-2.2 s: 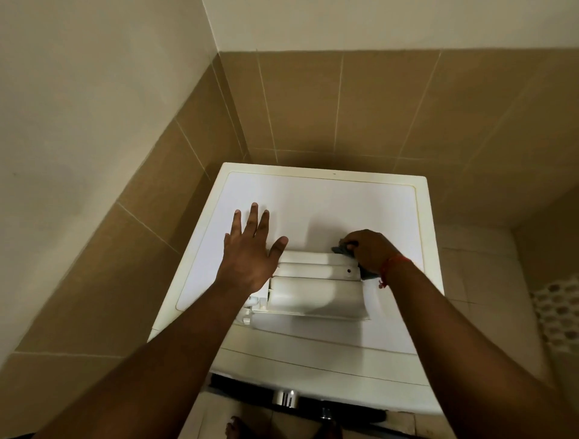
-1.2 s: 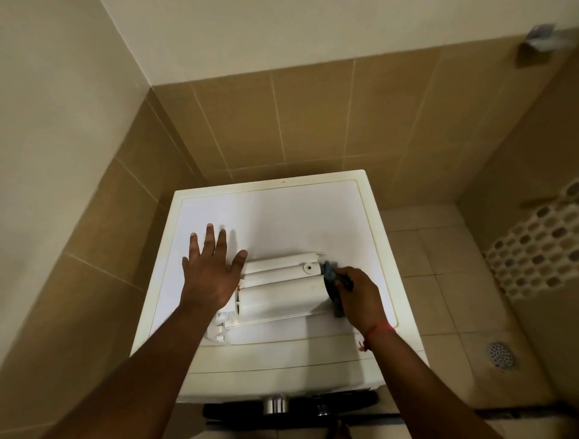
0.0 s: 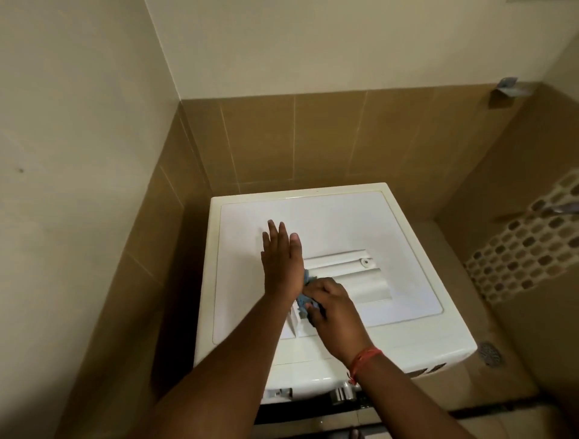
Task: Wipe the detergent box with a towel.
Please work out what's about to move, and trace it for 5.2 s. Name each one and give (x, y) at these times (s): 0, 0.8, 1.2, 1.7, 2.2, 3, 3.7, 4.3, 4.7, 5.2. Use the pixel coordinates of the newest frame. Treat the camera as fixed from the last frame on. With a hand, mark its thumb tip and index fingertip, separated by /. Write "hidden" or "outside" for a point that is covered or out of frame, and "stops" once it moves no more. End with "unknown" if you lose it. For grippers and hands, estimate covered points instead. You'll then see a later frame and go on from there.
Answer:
white detergent drawer: (337, 281) (336, 283) (338, 281) (336, 281) (336, 283) (331, 268) (337, 280) (328, 271) (327, 270) (330, 263)
blue towel: (308, 295) (364, 310) (318, 315) (309, 335) (306, 342) (381, 286) (393, 267) (373, 248) (358, 248) (310, 271)
left hand: (290, 236)/(280, 221) (303, 238)/(282, 226) (301, 238)/(281, 226) (293, 238)/(276, 227) (297, 238)/(278, 225) (268, 235)/(274, 239) (284, 243)/(275, 233) (295, 244)/(280, 224) (305, 233)/(283, 220) (283, 222)/(272, 207)
right hand: (313, 305)/(300, 291) (379, 303)/(380, 301) (321, 316)/(322, 311) (317, 344)/(305, 342) (312, 334)/(302, 327) (389, 276)/(376, 258) (396, 264)/(398, 255) (388, 263)/(373, 244) (367, 260)/(354, 245) (317, 255)/(302, 249)

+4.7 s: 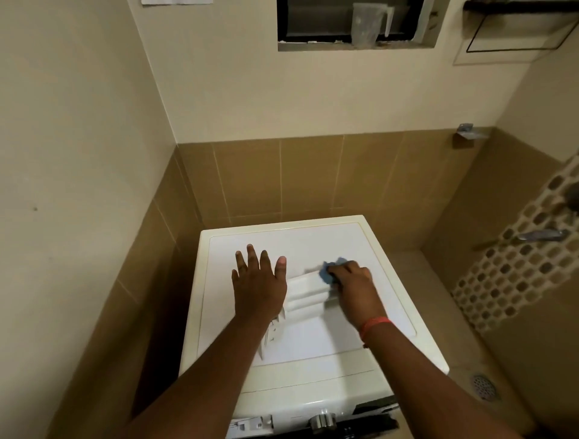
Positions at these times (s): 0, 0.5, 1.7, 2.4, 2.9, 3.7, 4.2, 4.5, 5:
blue towel: (330, 272) (284, 294) (273, 325) (263, 307) (288, 283) (280, 292) (298, 288) (325, 275) (348, 268)
left hand: (280, 259)/(263, 249) (260, 249)/(251, 237) (246, 259)/(241, 275) (237, 264)/(230, 284) (244, 270)/(227, 273) (242, 282)/(223, 278) (244, 279)/(229, 270) (247, 279)/(229, 270) (258, 261)/(250, 276)
right hand: (339, 283)/(326, 270) (291, 279)/(277, 273) (276, 323)/(263, 314) (251, 274)/(245, 278) (282, 274)/(287, 273) (283, 291)/(274, 285) (299, 289)/(289, 279) (325, 282)/(315, 272) (355, 255)/(345, 260)

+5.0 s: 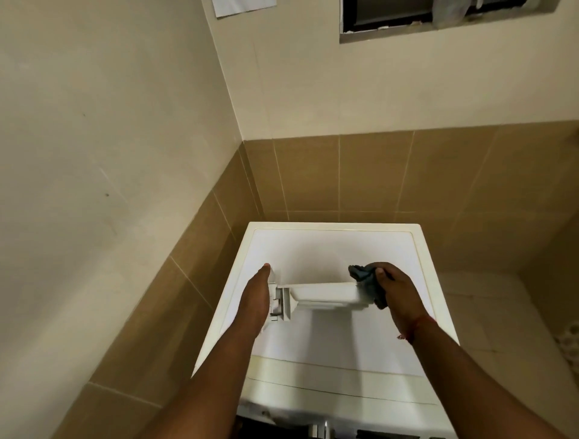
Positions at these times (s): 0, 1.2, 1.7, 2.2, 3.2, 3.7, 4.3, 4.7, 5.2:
white detergent drawer: (318, 296) (319, 303) (316, 302) (316, 304) (323, 308) (322, 308) (316, 309) (318, 309) (321, 306)
blue towel: (368, 283) (291, 278) (289, 317) (302, 322) (362, 324) (367, 324) (346, 306) (317, 313) (301, 315)
left hand: (269, 260)/(268, 272) (274, 261)/(276, 263) (274, 269)/(272, 266) (278, 271)/(268, 269) (285, 272)/(268, 267) (284, 273)/(269, 269) (284, 271)/(276, 270) stops
right hand: (380, 271)/(366, 273) (295, 276)/(291, 266) (298, 338)/(275, 324) (312, 337)/(298, 323) (379, 351)/(356, 325) (386, 350)/(364, 329) (341, 324)/(339, 312) (323, 326)/(320, 317) (305, 323)/(292, 311)

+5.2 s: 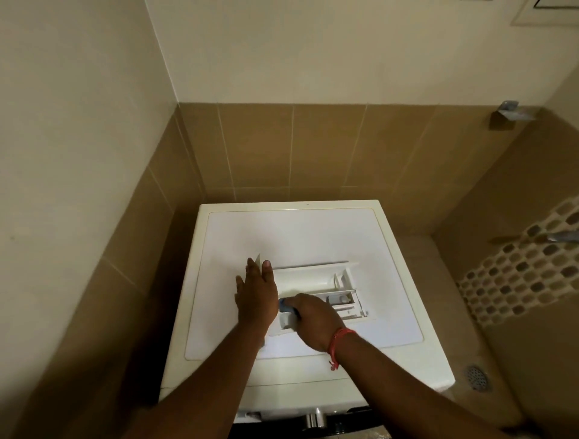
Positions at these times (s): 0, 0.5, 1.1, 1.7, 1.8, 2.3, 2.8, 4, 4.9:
blue towel: (288, 308) (302, 305) (303, 258) (315, 288) (289, 288) (292, 288) (301, 289) (282, 270) (285, 275)
left hand: (265, 263)/(248, 258) (265, 264)/(245, 259) (269, 264)/(253, 260) (266, 264)/(255, 261) (266, 264)/(254, 262) (269, 265)/(251, 259) (273, 265)/(248, 256) (265, 263)/(253, 259) (269, 267)/(261, 260)
right hand: (294, 316)/(276, 305) (328, 318)/(304, 305) (313, 274)/(301, 256) (319, 297)/(316, 292) (293, 305)/(289, 302) (307, 310)/(290, 295) (316, 306)/(297, 291) (284, 278)/(272, 270) (301, 290)/(287, 281)

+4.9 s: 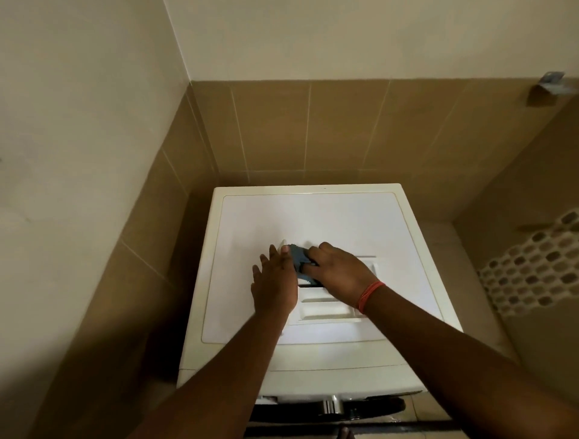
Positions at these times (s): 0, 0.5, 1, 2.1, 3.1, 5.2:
blue towel: (302, 262) (351, 265) (373, 253) (349, 265) (315, 263) (282, 339)
left hand: (286, 253)/(277, 245) (280, 280)/(276, 244) (295, 249)/(270, 247) (285, 250)/(261, 248) (280, 264)/(257, 245) (279, 243)/(266, 245)
right hand: (318, 278)/(304, 268) (366, 270)/(354, 263) (378, 261)/(367, 259) (339, 262)/(340, 264) (318, 261)/(301, 259) (284, 346)/(288, 327)

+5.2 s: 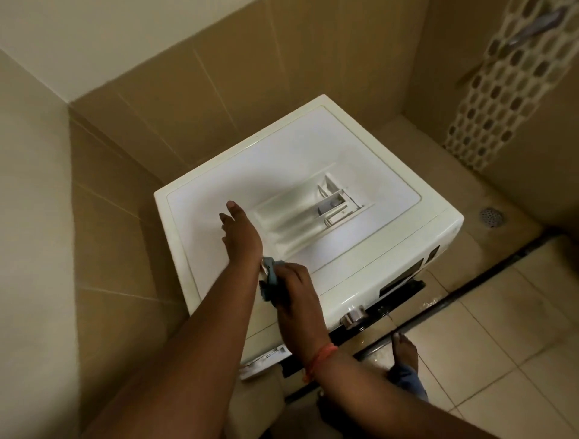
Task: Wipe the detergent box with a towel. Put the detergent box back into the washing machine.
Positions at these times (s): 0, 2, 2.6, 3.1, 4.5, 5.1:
white detergent drawer: (303, 215) (298, 217) (274, 223) (215, 286) outside outside
blue towel: (271, 281) (341, 173) (354, 174) stops
left hand: (227, 202)/(223, 213) (238, 206)/(220, 220) (214, 237)/(213, 247) (173, 323)/(169, 336) outside outside
right hand: (277, 287)/(271, 268) (346, 177)/(347, 169) (340, 259)/(327, 241) (257, 367)/(235, 340) outside outside

